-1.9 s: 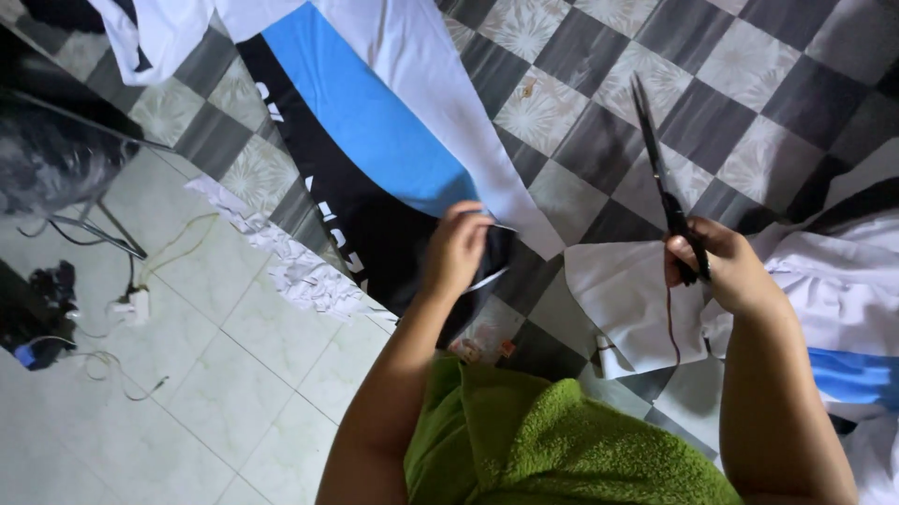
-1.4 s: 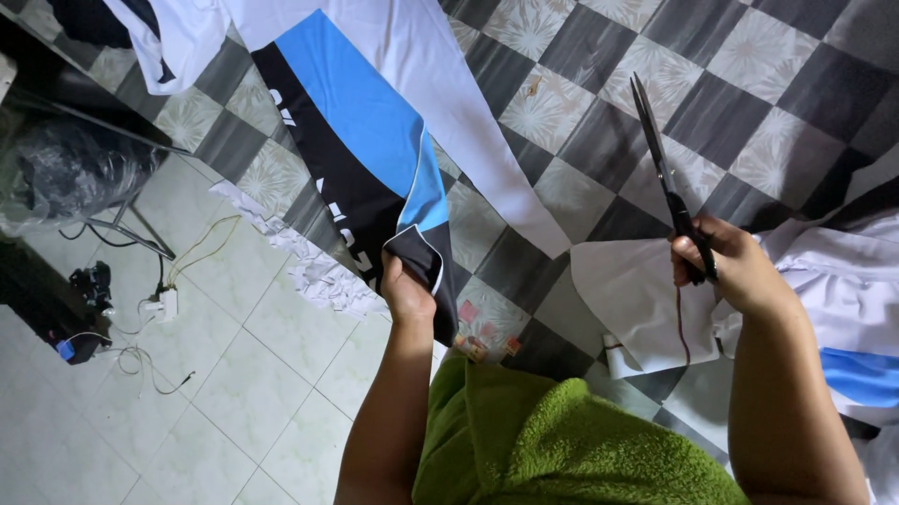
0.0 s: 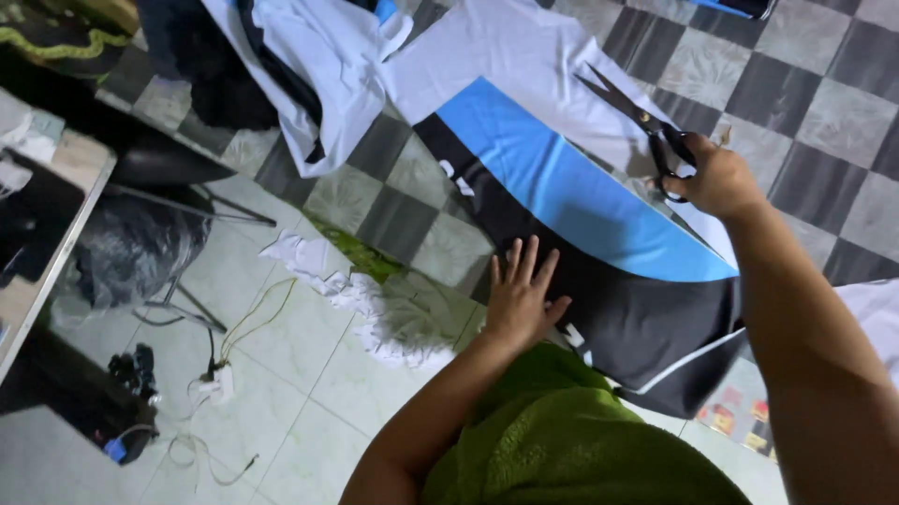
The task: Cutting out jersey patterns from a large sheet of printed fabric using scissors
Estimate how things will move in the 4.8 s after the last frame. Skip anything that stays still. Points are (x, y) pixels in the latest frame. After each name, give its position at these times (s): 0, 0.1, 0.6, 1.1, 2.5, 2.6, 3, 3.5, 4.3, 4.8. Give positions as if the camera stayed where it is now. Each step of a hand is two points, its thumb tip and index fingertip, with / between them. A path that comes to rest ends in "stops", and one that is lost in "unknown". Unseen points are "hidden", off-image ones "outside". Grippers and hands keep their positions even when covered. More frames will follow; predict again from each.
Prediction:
black-handled scissors: (650, 126) (654, 120) (610, 111) (657, 184) (668, 181) (666, 179) (640, 156) (611, 149) (598, 143) (592, 142)
blue and black jersey sleeve panel: (590, 252) (593, 253) (569, 246) stops
white fabric offcut: (527, 70) (527, 70) (527, 70) (563, 74) (566, 77) (565, 82) (558, 77) (556, 72) (554, 70) (538, 62)
left hand: (570, 299)/(557, 250) (552, 260)/(539, 213) (456, 129)/(435, 90) (547, 84)/(562, 72) (571, 66)/(589, 24) (548, 65)/(554, 27) (531, 61)/(541, 18) (530, 53)/(541, 16) (514, 36)/outside (459, 86)/(438, 40)
right hand: (656, 182)/(684, 147) (659, 178)/(692, 143) (621, 163)/(635, 133) (676, 208)/(670, 215) (704, 210)/(698, 205) (699, 207)/(696, 205) (667, 176)/(656, 184) (634, 174)/(626, 174) (622, 171)/(620, 173) (619, 168)/(612, 170)

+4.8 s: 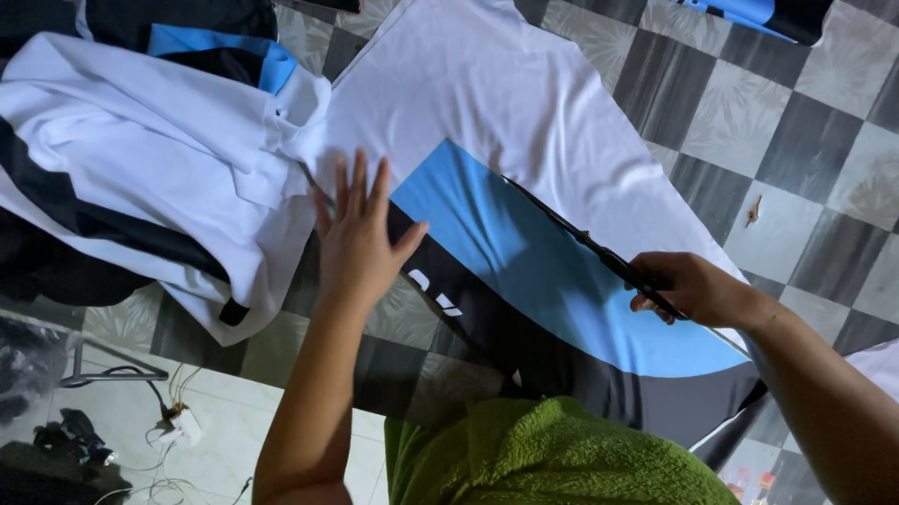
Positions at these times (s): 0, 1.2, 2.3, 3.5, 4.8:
black-handled scissors: (601, 252) (576, 230) (552, 217) (529, 204) (555, 253)
left hand: (427, 223)/(383, 157) (401, 262)/(322, 193) (401, 265)/(319, 196) (399, 265)/(316, 196) (391, 271)/(315, 201)
right hand: (640, 297)/(632, 298) (611, 276)/(607, 271) (583, 261)/(584, 255) (562, 246)/(563, 246) (576, 321)/(590, 287)

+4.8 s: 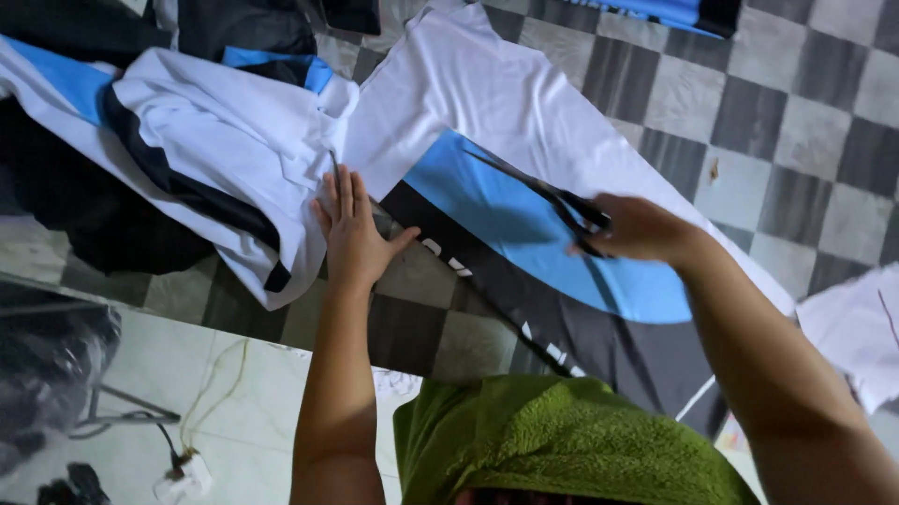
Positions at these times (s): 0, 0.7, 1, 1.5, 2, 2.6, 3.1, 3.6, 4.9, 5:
black-handled scissors: (555, 196) (748, 362) (833, 319) (640, 443) (429, 440) (410, 397) (412, 391) (412, 392) (420, 353) (423, 349)
blue and black jersey sleeve panel: (562, 274) (562, 292) (621, 324) stops
white fabric offcut: (513, 98) (513, 98) (513, 98) (509, 115) (499, 140) (490, 159) stops
left hand: (418, 232)/(355, 172) (433, 264)/(410, 222) (495, 343)/(461, 299) (413, 339)/(421, 328) (411, 319)/(411, 318) (406, 321)/(407, 321) (405, 320)/(406, 320) (407, 320)/(408, 319) (400, 323)/(398, 323) (401, 323)/(398, 323)
right hand: (579, 248)/(588, 225) (715, 391)/(765, 370) (801, 368)/(857, 353) (643, 473)/(632, 440) (418, 485)/(412, 481) (396, 421)/(390, 421) (396, 417)/(393, 420) (388, 418)/(391, 428) (400, 374)/(401, 387) (404, 368)/(403, 379)

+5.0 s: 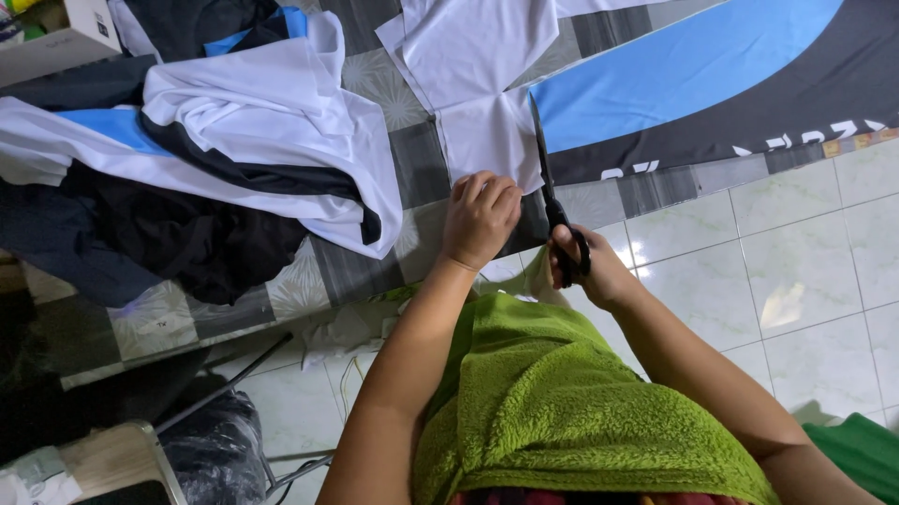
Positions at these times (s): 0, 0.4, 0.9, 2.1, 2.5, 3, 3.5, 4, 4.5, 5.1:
black-handled scissors: (552, 205) (549, 199) (547, 182) (556, 189) (705, 211) outside outside outside outside outside
blue and black jersey sleeve panel: (716, 95) (716, 95) (716, 95) (716, 95) (716, 95) (716, 95) (716, 95) (716, 95) (716, 95) (744, 101)
white fabric offcut: (478, 63) (477, 62) (478, 61) (489, 47) outside outside outside (791, 44) (888, 197) (888, 197)
left hand: (519, 193)/(516, 195) (517, 194)/(515, 194) (519, 193)/(515, 197) (498, 182)/(498, 188) (485, 67)/(446, 22) outside outside (477, 178)/(457, 153) (490, 304)/(480, 292) (626, 121)/(598, 76)
right hand: (548, 226)/(546, 249) (539, 229)/(545, 249) (542, 199)/(542, 224) (557, 210)/(555, 237) (742, 249)/(705, 257) outside outside outside unknown

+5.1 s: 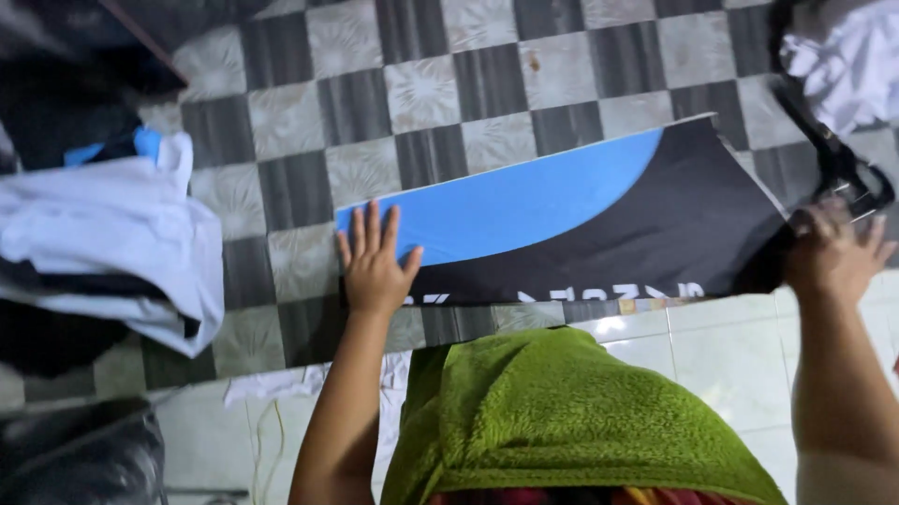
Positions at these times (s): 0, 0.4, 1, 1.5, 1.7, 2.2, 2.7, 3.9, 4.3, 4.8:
blue and black jersey sleeve panel: (569, 231) (559, 230) (563, 221) (605, 220) (613, 221) (614, 218) (612, 217) (587, 186) (608, 70) outside
left hand: (420, 246)/(396, 204) (399, 248)/(372, 206) (347, 244)/(326, 234) (434, 285)/(427, 217) (464, 257)/(466, 208) (547, 259)/(519, 221) (539, 256)/(532, 218) (515, 187)/(521, 162) (539, 49)/(545, 14) outside
right hand: (799, 225)/(806, 220) (620, 257)/(638, 222) (462, 267)/(462, 244) (443, 243)/(450, 218) (613, 217)/(610, 192) (739, 225)/(758, 186) (734, 221)/(756, 177) (698, 180)/(711, 167) (716, 41)/(726, 31) outside

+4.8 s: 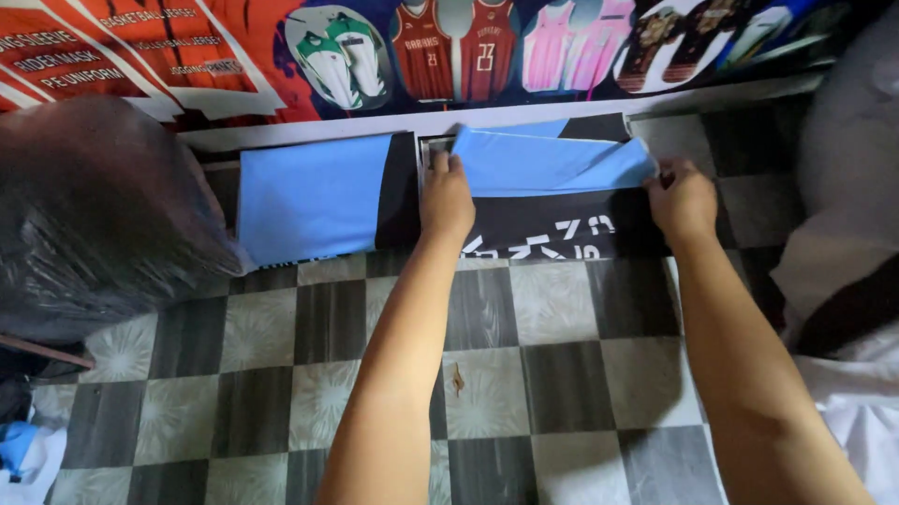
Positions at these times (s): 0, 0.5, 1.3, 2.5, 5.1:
blue and black jersey sleeve panel: (555, 192) (560, 185) (562, 160) (562, 160) hidden
uncut white sheet with blue and black print: (25, 460) (25, 460) (25, 460) (272, 389) (407, 333)
left hand: (458, 191)/(456, 155) (521, 203)/(491, 161) (471, 343)/(454, 288) outside outside
right hand: (647, 181)/(664, 164) (581, 190)/(621, 150) (597, 306)/(615, 255) outside outside

